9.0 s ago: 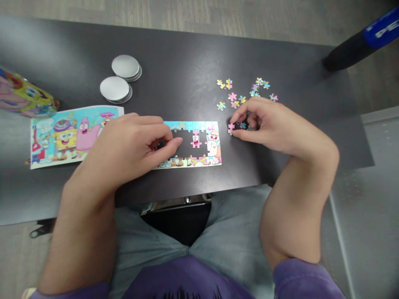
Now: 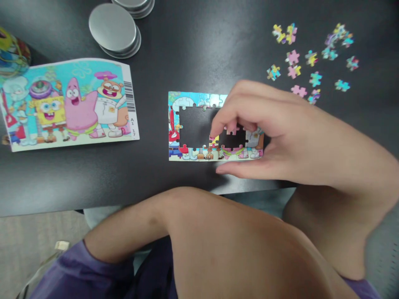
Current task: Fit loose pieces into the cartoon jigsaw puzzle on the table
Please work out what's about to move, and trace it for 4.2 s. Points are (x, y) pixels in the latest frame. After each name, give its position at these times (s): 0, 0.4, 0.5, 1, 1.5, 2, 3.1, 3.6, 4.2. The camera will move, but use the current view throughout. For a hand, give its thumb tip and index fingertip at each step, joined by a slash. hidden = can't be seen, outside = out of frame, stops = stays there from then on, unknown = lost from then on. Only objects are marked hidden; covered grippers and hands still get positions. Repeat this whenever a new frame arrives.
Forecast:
pink puzzle piece: (299, 91) (299, 91) (299, 91) (299, 91) (296, 108) (282, 111) stops
right hand: (220, 160)/(221, 139) (397, 20)/outside outside (288, 119)/(295, 98) (283, 118)/(276, 111) (298, 95)/(297, 87) unknown

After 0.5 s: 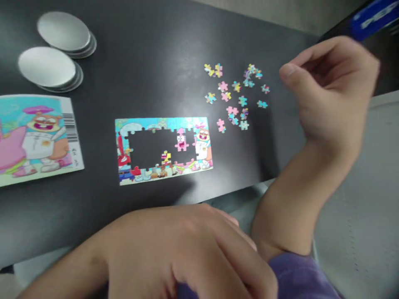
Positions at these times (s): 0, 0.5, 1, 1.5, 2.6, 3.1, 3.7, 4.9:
right hand: (267, 65)/(288, 78) (229, 132)/(231, 116) (226, 132)/(219, 126) (232, 114)/(231, 107) unknown

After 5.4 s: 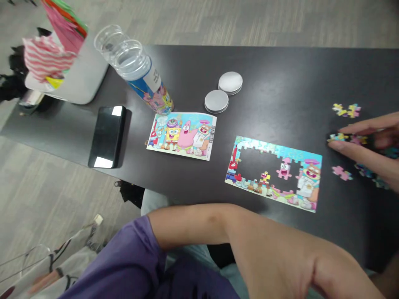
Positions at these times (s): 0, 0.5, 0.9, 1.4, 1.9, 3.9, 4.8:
yellow puzzle piece: (339, 110) (339, 110) (339, 110) (339, 110) (339, 110) (310, 136) (289, 131)
yellow and pink puzzle piece: (353, 110) (353, 110) (353, 110) (353, 110) (354, 109) hidden (345, 111)

